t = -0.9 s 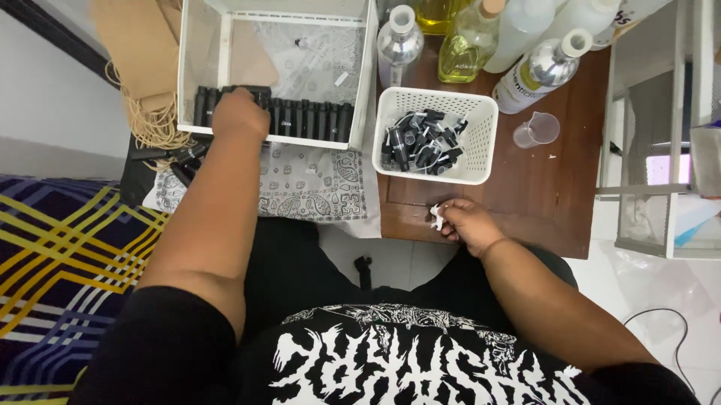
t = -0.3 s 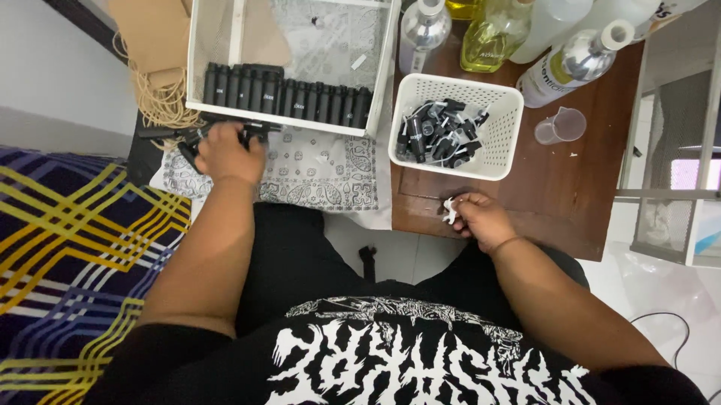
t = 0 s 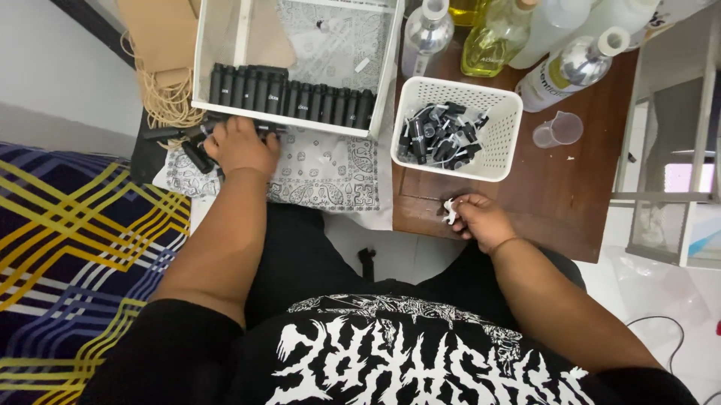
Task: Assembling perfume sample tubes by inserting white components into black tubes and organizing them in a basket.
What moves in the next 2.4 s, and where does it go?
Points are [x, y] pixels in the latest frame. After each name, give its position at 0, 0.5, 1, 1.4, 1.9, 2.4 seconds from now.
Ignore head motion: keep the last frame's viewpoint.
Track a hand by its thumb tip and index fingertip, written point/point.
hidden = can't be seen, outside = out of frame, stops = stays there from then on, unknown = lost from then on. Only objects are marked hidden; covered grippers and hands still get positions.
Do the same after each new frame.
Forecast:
left hand: [269, 136]/[249, 127] [299, 144]/[283, 130] [316, 158]/[315, 148] [314, 158]/[311, 141] [313, 159]/[304, 146] [297, 137]/[304, 124]

